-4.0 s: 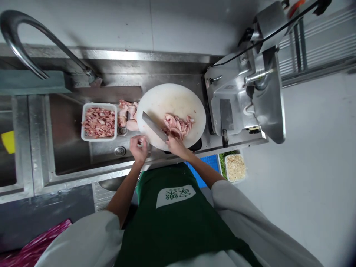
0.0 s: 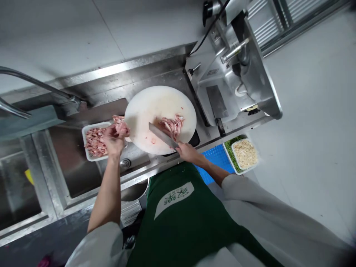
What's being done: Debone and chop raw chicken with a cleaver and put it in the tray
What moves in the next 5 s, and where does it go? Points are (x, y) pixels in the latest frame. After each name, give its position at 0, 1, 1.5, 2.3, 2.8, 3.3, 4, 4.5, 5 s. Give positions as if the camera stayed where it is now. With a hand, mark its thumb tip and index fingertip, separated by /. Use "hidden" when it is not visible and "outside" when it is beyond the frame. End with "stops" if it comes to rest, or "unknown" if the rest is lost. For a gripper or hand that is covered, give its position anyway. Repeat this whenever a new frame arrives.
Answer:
steel cleaver: (164, 136) (132, 116) (140, 118) (150, 122) (139, 110) (141, 114) (138, 128) (140, 129) (140, 131)
raw chicken piece: (121, 131) (146, 138) (145, 140) (152, 138) (152, 137) (149, 139) (147, 141) (150, 142) (145, 142)
left hand: (127, 128)/(123, 126) (126, 165)/(127, 164) (150, 141)/(152, 139) (153, 141)/(153, 136) (151, 145)/(151, 142) (149, 145)/(148, 142) (146, 147)/(146, 144) (145, 146)/(147, 144) (166, 161)/(169, 159)
right hand: (178, 148)/(178, 147) (153, 145)/(155, 141) unknown

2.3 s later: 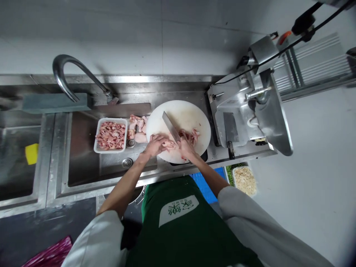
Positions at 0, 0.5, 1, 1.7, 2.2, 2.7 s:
steel cleaver: (172, 129) (168, 117) (168, 120) (161, 132) (161, 134) (160, 135)
raw chicken piece: (169, 144) (170, 143) (167, 144) (164, 145) (166, 147) (161, 146)
left hand: (169, 147)/(170, 142) (167, 150)/(167, 147) (166, 150)/(165, 147) (162, 151)/(162, 148) (162, 150)/(164, 149) (175, 169)/(178, 168)
right hand: (180, 142)/(179, 134) (177, 143)/(178, 139) (177, 142)/(176, 137) (170, 147)/(171, 143) (169, 146)/(171, 145) (169, 148)/(169, 147)

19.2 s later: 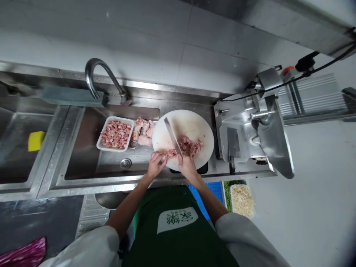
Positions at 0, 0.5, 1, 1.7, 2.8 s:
steel cleaver: (174, 138) (169, 136) (200, 136) (221, 162) (188, 134)
pile of raw chicken strips: (190, 146) (190, 146) (184, 148) (192, 149) (199, 143)
left hand: (167, 158)/(168, 155) (162, 157)/(163, 155) (185, 155)/(186, 151) (196, 146)/(196, 139) (164, 153)/(161, 151)
right hand: (178, 155)/(176, 148) (172, 156)/(171, 155) (203, 154)/(199, 160) (216, 175)/(211, 180) (193, 154)/(192, 151)

